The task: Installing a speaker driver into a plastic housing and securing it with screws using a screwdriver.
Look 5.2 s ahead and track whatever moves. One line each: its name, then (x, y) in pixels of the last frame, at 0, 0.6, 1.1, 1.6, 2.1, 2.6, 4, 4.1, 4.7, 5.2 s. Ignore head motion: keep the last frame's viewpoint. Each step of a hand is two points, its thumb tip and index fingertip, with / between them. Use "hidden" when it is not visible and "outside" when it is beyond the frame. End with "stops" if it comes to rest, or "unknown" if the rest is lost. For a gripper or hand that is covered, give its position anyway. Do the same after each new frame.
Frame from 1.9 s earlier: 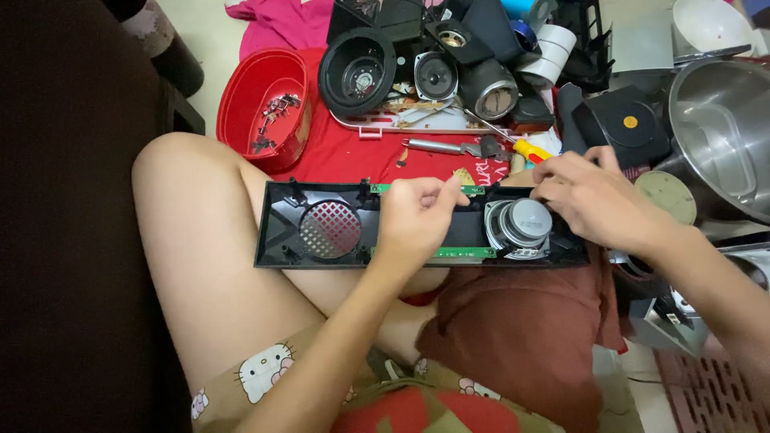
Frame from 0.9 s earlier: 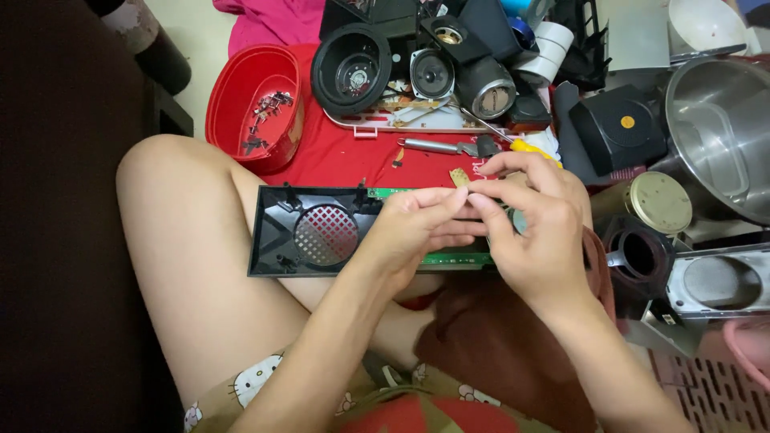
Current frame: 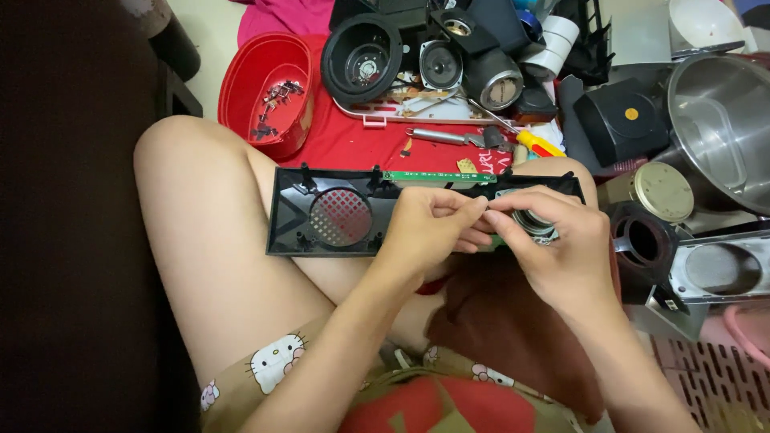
small metal screw: (487, 206) (522, 186) (503, 192) hidden hidden hidden hidden hidden hidden hidden
left hand: (479, 205)/(484, 217) (446, 165)/(446, 176) (458, 200)/(454, 164) (458, 209)/(450, 175) stops
right hand: (495, 222)/(493, 205) (531, 194)/(532, 187) (510, 195)/(512, 194) (509, 195)/(507, 193) (503, 197)/(501, 200) stops

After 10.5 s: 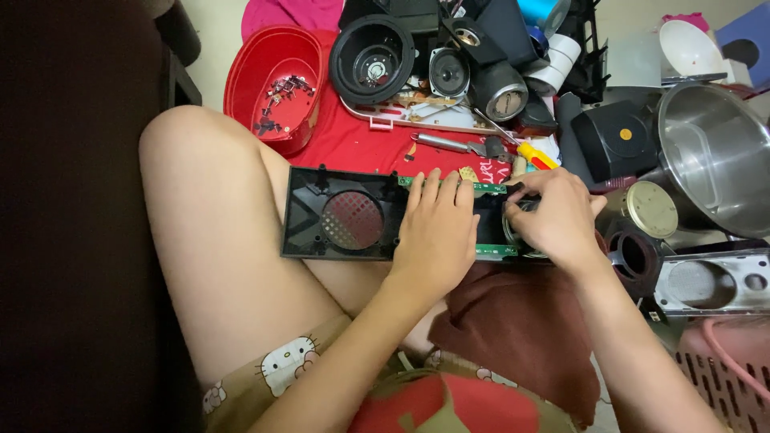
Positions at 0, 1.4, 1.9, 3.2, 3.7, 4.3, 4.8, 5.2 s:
small metal screw: hidden hidden hidden (579, 201) (552, 256) stops
left hand: (475, 214)/(466, 181) (475, 215)/(467, 182) (474, 214)/(467, 182) (464, 222)/(464, 185) (464, 225)/(472, 188) stops
right hand: (506, 207)/(510, 206) (510, 206)/(513, 210) (512, 201)/(513, 206) (589, 210)/(591, 206) (559, 265)/(566, 264) (556, 265)/(558, 273) (553, 269)/(566, 270) (559, 266)/(558, 270)

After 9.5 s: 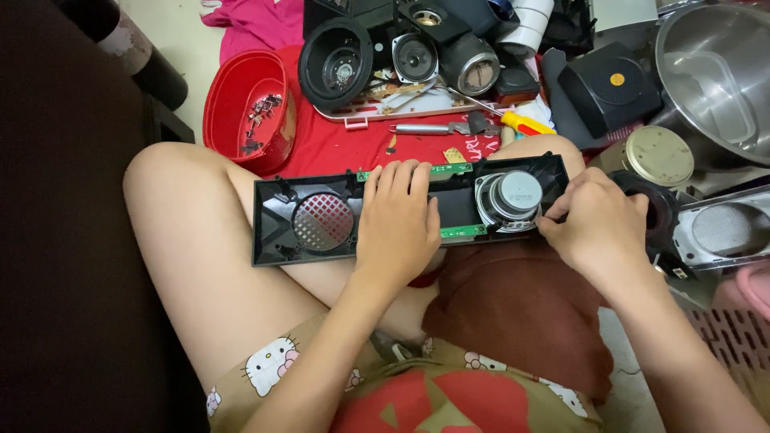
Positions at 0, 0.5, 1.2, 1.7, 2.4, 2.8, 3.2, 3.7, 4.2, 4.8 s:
small metal screw: (538, 216) (537, 219) (538, 217) (504, 177) (475, 177) (462, 181) (477, 186) (491, 200) (571, 187) (546, 217)
left hand: (433, 203)/(428, 166) (433, 203)/(428, 166) (433, 203)/(428, 166) (450, 179)/(447, 173) (467, 177)/(475, 194) (452, 181)/(456, 208) (468, 182)/(472, 217) (481, 192)/(484, 228) (474, 187)/(481, 227) (475, 189)/(478, 227)
right hand: (545, 225)/(556, 228) (550, 227)/(549, 234) (544, 228)/(553, 224) (510, 194)/(514, 186) (486, 197)/(483, 179) (491, 188)/(495, 190) (489, 203)/(484, 185) (500, 218)/(497, 202) (581, 199)/(582, 190) (558, 225)/(556, 218)

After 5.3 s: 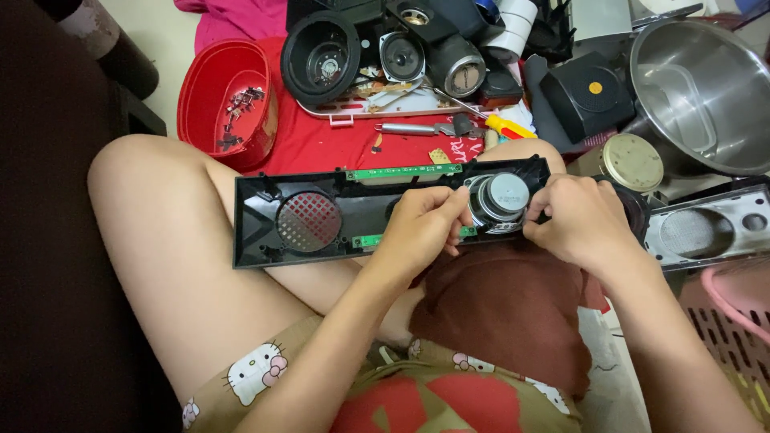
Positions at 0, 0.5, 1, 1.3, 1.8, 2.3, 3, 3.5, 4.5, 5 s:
small metal screw: (525, 220) (524, 219) (523, 221) (524, 221) (533, 209) (516, 182) (505, 188) (531, 194) (523, 218) (521, 219)
left hand: (464, 191)/(468, 226) (465, 191)/(469, 225) (464, 191)/(468, 226) (465, 191)/(468, 225) (466, 191)/(472, 221) (506, 190)/(513, 193) (494, 190)/(504, 199) (503, 190)/(505, 197) (462, 195)/(438, 152) (464, 194)/(441, 154)
right hand: (536, 227)/(536, 228) (535, 227)/(536, 224) (535, 232)/(534, 223) (534, 231)/(533, 225) (547, 218)/(546, 213) (524, 194)/(521, 190) (519, 203)/(516, 186) (540, 206)/(539, 195) (534, 229)/(533, 231) (527, 229)/(526, 224)

